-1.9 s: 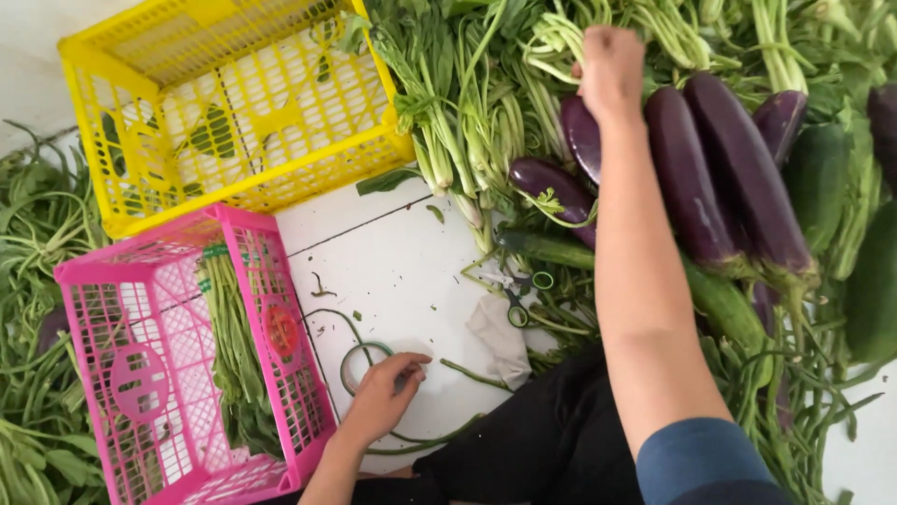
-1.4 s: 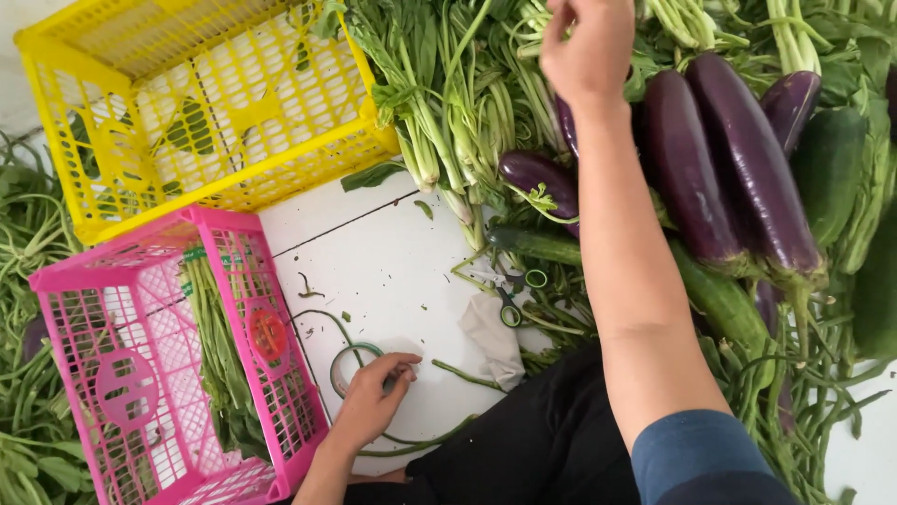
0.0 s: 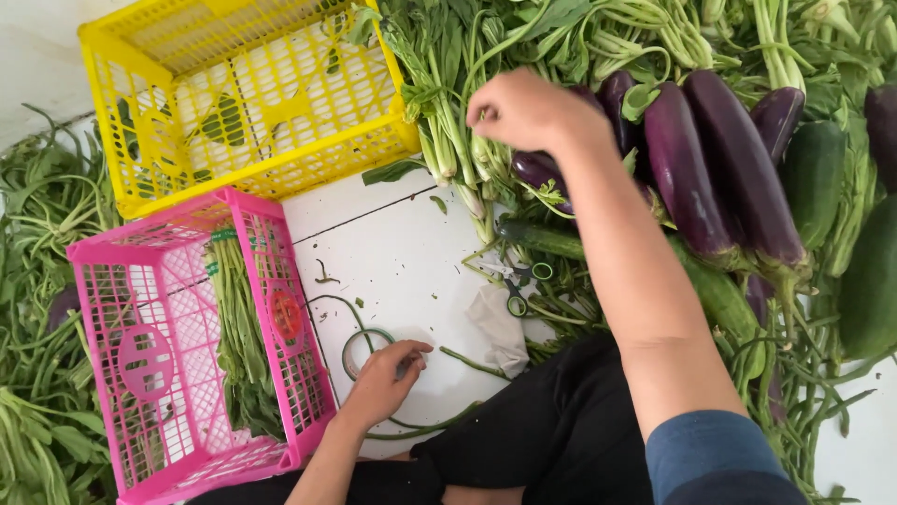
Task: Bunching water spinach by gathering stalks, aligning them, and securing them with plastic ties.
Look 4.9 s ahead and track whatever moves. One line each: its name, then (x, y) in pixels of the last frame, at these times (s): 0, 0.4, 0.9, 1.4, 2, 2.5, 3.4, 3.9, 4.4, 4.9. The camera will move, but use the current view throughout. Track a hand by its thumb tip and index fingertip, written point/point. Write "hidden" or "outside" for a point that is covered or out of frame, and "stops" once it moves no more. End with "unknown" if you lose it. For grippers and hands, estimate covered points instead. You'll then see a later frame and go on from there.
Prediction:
thick pale water spinach stalk: (491, 70) (478, 71) (529, 37) (495, 96) stops
right hand: (483, 121)/(475, 122) (467, 140)/(471, 136) (564, 46)/(566, 39) (489, 170)/(476, 126) (525, 103)/(502, 96) (452, 129)/(445, 105) (529, 120)/(529, 136) (499, 135)/(501, 129) (589, 44)/(598, 14) (483, 144)/(472, 145)

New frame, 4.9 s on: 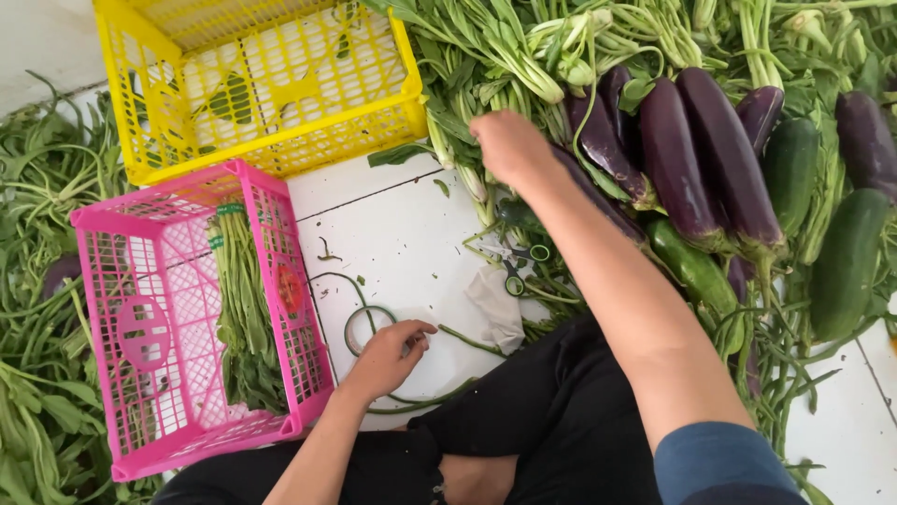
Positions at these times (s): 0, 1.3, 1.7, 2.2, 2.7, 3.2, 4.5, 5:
bunch of water spinach: hidden (539, 74) (529, 161) (474, 247) (282, 446) (261, 421) (320, 362) (338, 348)
left hand: (420, 345)/(433, 333) (421, 346)/(433, 334) (408, 326)/(423, 317) (274, 334)/(340, 292) (173, 402)/(265, 333) (143, 399)/(172, 338) (300, 328)/(281, 269) (317, 320)/(311, 263)
right hand: (485, 137)/(474, 138) outside (540, 80)/(532, 36) (481, 240)/(480, 190) (261, 426)/(260, 417) (286, 430)/(278, 414) (481, 153)/(470, 146) (553, 81)/(569, 47)

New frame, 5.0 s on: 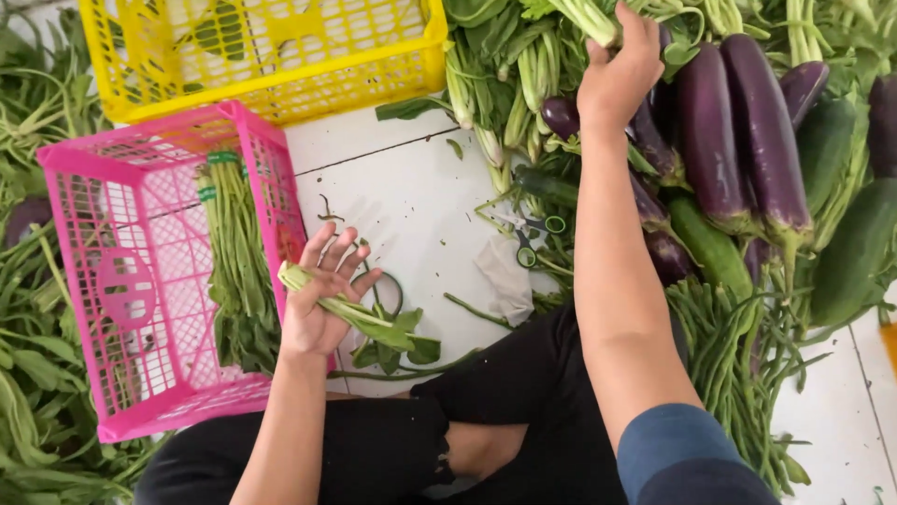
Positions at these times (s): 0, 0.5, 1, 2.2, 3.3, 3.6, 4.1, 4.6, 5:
bunch of water spinach: (357, 317) (361, 318) (365, 322) (366, 323) (365, 315) (369, 314) (369, 315) (373, 311) (377, 309)
thick pale water spinach stalk: (584, 17) (552, 72) (552, 72) (552, 72) (552, 72) (552, 72) (552, 72) hidden hidden
left hand: (336, 287)/(330, 228) (342, 296)/(340, 233) (346, 297)/(345, 234) (351, 304)/(350, 234) (347, 285)/(348, 226) (350, 287)/(352, 227) (352, 283)/(355, 228) (354, 287)/(359, 227) (357, 289)/(368, 224)
right hand: (595, 43)/(619, 5) (511, 83)/(486, 86) (609, 40)/(610, 22) unknown

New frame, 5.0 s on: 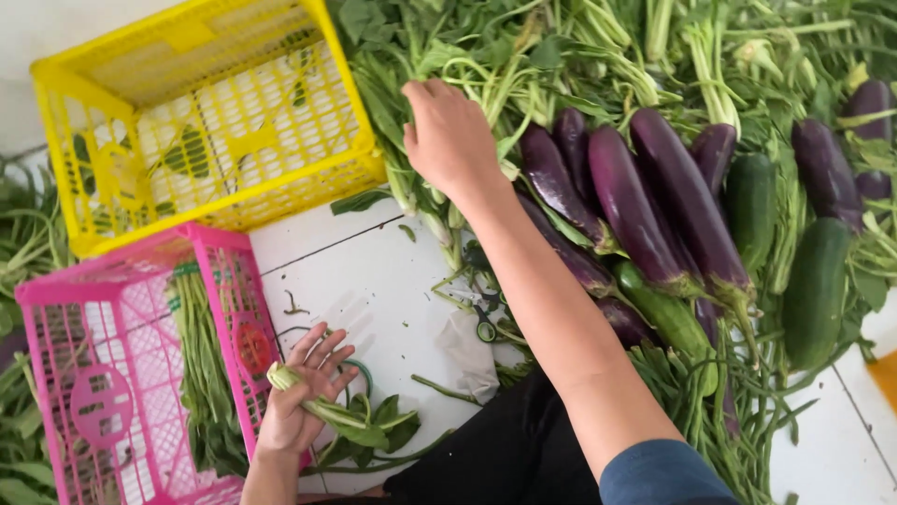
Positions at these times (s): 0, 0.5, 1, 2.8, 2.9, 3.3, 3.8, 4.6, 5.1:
bunch of water spinach: (341, 415) (334, 428) (321, 418) (337, 426) (339, 428) (336, 439) (302, 478) (276, 497) (301, 484)
thin water spinach stalk: hidden hidden hidden hidden (651, 38) (491, 304) (404, 308) (256, 484) hidden
left hand: (317, 398)/(323, 327) (311, 409)/(315, 338) (300, 402)/(306, 332) (316, 406)/(318, 333) (316, 409)/(318, 333) (297, 395)/(306, 343) (225, 442)/(264, 377) (156, 478)/(243, 395) (198, 439)/(278, 364)
right hand: (416, 125)/(411, 89) (482, 76)/(482, 43) (556, 57)/(553, 32) unknown

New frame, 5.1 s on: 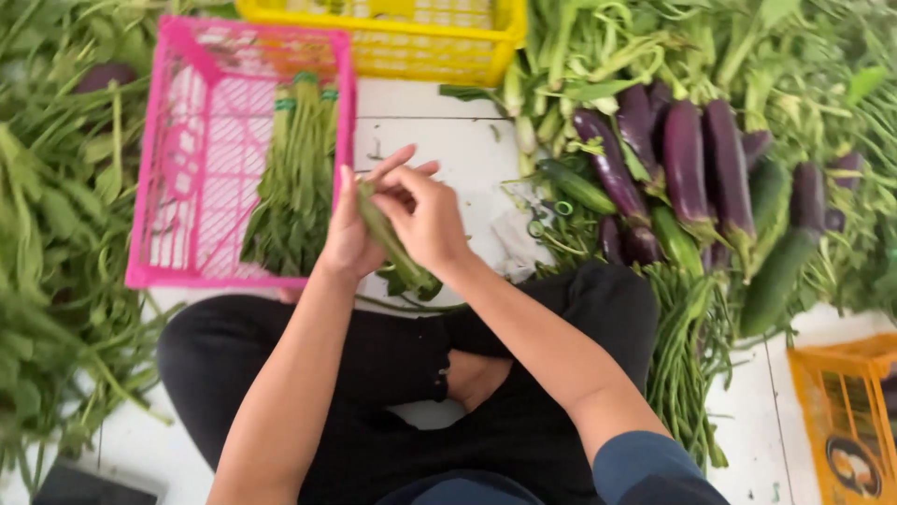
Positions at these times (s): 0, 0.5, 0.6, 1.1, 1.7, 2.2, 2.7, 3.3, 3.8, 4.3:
bunch of water spinach: (395, 245) (394, 236) (392, 230) (398, 219) (405, 216) (399, 227) (393, 228) (391, 227) stops
left hand: (340, 165)/(411, 148) (351, 159)/(395, 154) (348, 150)/(391, 147) (343, 141)/(393, 142) (350, 140)/(400, 141) (348, 145)/(394, 148) (337, 149)/(388, 150) (338, 141)/(387, 145) (338, 140)/(380, 150) (338, 139)/(374, 151)
right hand: (372, 195)/(375, 190) (423, 139)/(424, 135) (466, 100)/(467, 93) (671, 20)/(684, 16) (663, 18)/(657, 45) (502, 68)/(501, 59) (567, 55)/(570, 49) (657, 42)/(667, 31) (644, 66)/(681, 45) (657, 57)/(684, 48)

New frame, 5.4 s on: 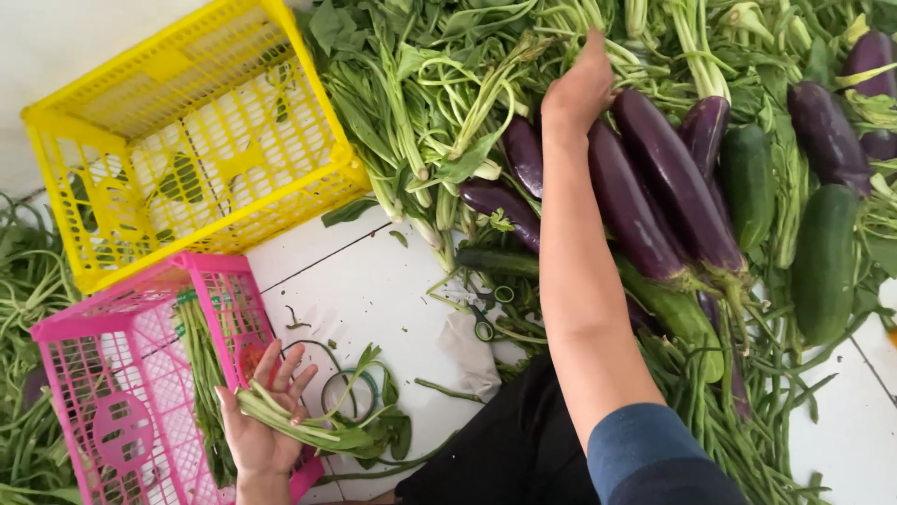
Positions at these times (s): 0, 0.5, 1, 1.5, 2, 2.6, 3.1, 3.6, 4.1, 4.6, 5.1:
bunch of water spinach: (311, 428) (309, 429) (310, 437) (301, 459) (276, 470) (279, 462) (304, 440) (307, 420) (312, 409) (324, 404) (322, 406)
leafy water spinach stalk: (577, 25) (560, 46) (441, 90) (289, 308) (276, 445) hidden hidden hidden hidden hidden hidden
left hand: (216, 385)/(277, 342) (205, 395)/(268, 348) (209, 397)/(272, 348) (209, 414)/(243, 368) (198, 425)/(231, 421) (212, 411)/(258, 368) (245, 396)/(277, 347) (234, 391)/(264, 348) (238, 380)/(272, 340) (284, 378)/(314, 349) (286, 380)/(315, 351)
right hand: (581, 56)/(596, 24) outside (435, 35)/(422, 27) (265, 275)/(233, 251) (248, 419)/(230, 395) (230, 440)/(222, 423) (254, 402)/(251, 387) (389, 272)/(399, 251) (440, 199)/(450, 183) (387, 149)/(400, 119) (376, 161)/(385, 128)

